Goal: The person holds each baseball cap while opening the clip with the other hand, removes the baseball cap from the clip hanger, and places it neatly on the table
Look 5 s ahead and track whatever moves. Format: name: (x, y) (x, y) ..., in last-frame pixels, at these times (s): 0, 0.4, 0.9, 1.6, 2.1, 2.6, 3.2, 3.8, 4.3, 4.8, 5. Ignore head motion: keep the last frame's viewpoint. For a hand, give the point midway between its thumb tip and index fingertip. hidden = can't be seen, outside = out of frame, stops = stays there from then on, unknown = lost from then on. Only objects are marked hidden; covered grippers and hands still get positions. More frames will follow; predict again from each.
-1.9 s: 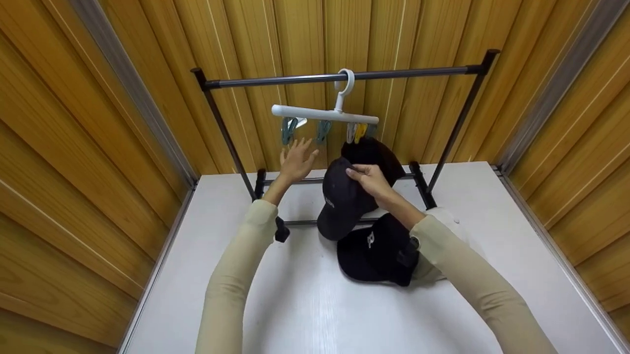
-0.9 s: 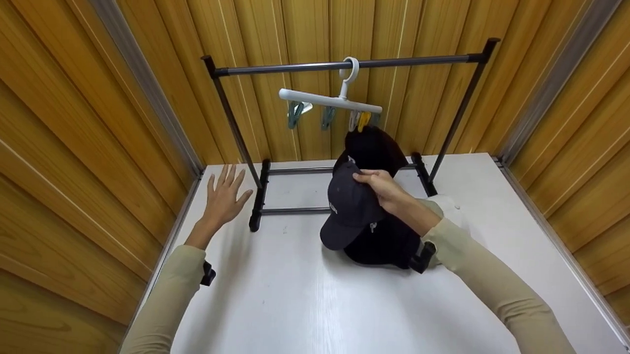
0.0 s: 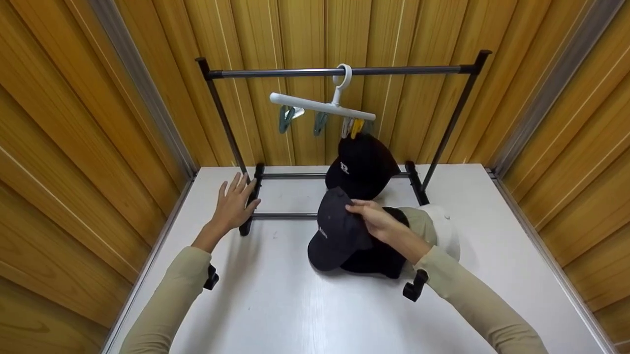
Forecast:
dark gray baseball cap with white lettering: (337, 230) (336, 232) (337, 236) (341, 242) stops
black baseball cap with white logo: (358, 167) (358, 167) (358, 167) (358, 167) (358, 167) (358, 167) (348, 159) (345, 162) (344, 163) (350, 167) (350, 169)
right hand: (348, 207) (355, 214) (365, 217) (377, 223) (383, 223) (391, 196) (384, 164) (372, 156) (366, 159) (365, 167) (366, 169)

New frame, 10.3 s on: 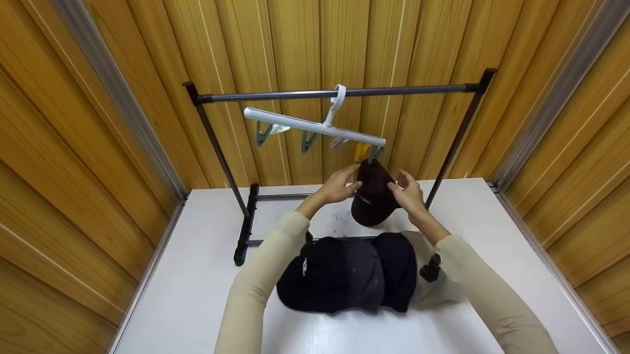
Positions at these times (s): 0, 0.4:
left hand: (365, 177) (373, 157)
right hand: (400, 180) (383, 178)

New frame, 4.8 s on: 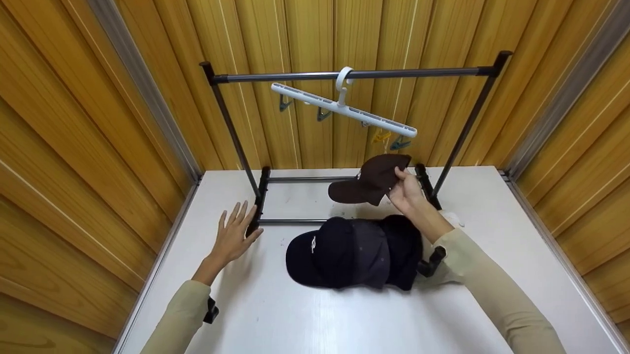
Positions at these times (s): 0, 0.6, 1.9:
brown baseball cap: (373, 180) (339, 196) (294, 252)
right hand: (401, 167) (367, 177) (319, 239)

